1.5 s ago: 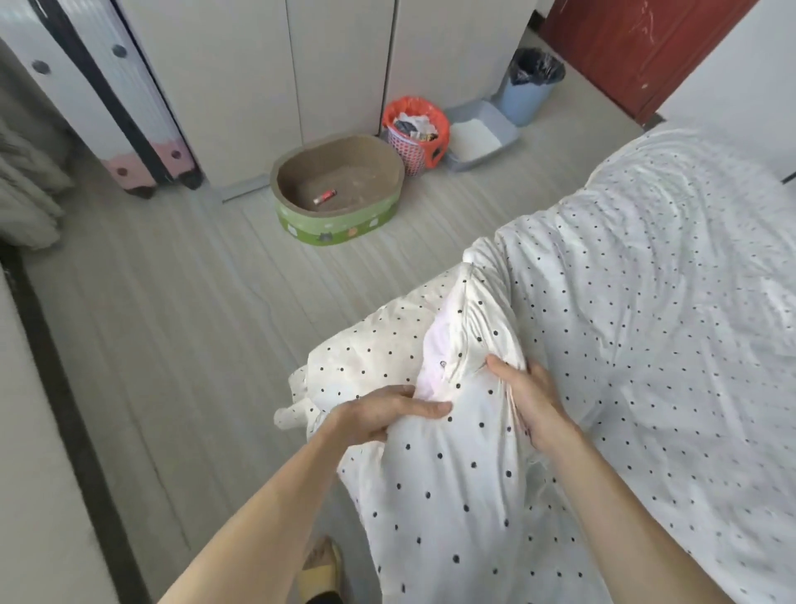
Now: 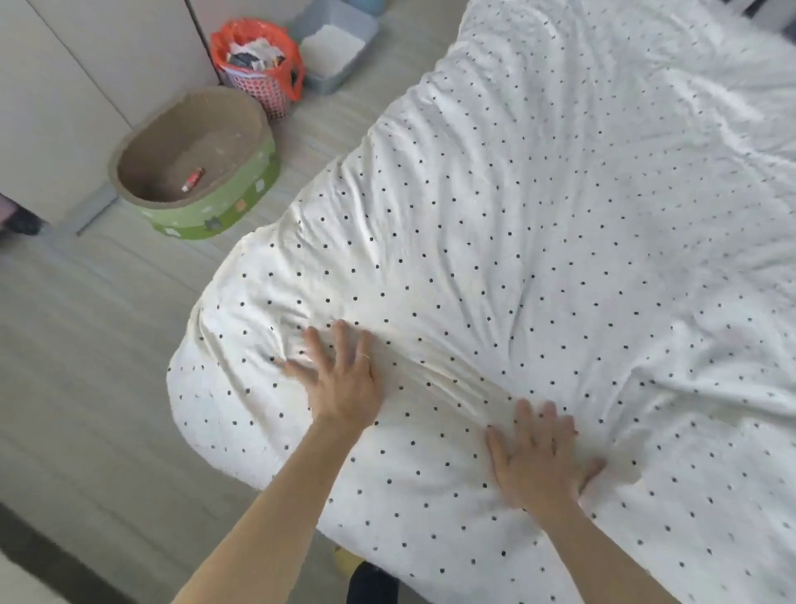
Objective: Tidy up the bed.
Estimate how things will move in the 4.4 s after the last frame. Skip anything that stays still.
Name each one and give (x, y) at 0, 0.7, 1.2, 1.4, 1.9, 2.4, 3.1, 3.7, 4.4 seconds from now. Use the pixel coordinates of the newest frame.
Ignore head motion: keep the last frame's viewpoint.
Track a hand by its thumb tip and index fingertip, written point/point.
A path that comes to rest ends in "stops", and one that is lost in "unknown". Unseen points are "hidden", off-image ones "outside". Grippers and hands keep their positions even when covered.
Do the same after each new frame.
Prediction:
white polka-dot duvet: (585, 249) outside outside outside outside outside outside outside outside
left hand: (368, 363)/(358, 336) outside outside outside outside outside outside outside outside
right hand: (497, 433)/(530, 406) outside outside outside outside outside outside outside outside

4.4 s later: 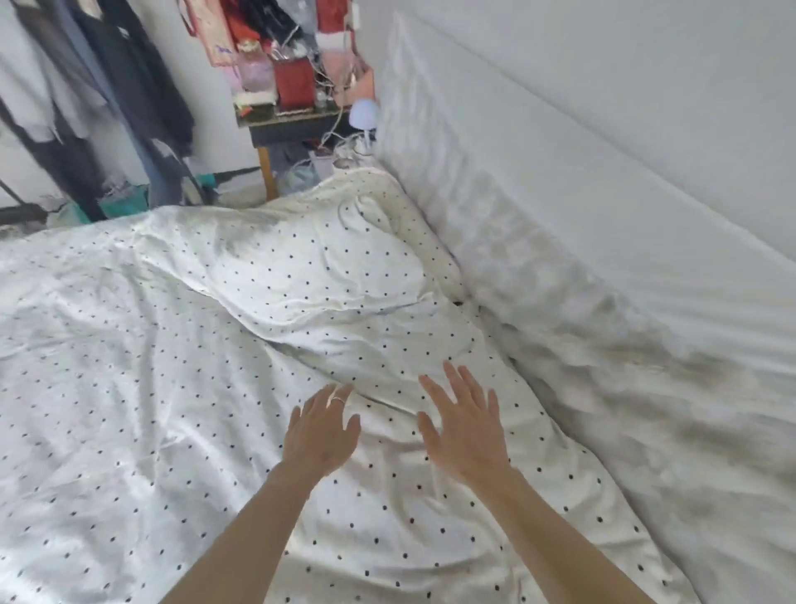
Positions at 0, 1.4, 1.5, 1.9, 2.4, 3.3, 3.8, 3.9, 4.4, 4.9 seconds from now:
white polka-dot duvet: (187, 399) (203, 287) (217, 252) (260, 230) (262, 282) (226, 359) (170, 498) (168, 532) outside outside
left hand: (354, 411)/(347, 379) (325, 234)/(312, 227) (317, 180)/(304, 175) (350, 207)/(342, 189) (380, 286)/(368, 268) (317, 470)/(302, 444) outside outside outside outside
right hand: (421, 410)/(424, 373) (386, 317)/(381, 299) (399, 278)/(397, 265) (440, 280)/(446, 269) (437, 277)/(447, 268) (356, 465)/(353, 431) outside/(354, 561) outside outside outside

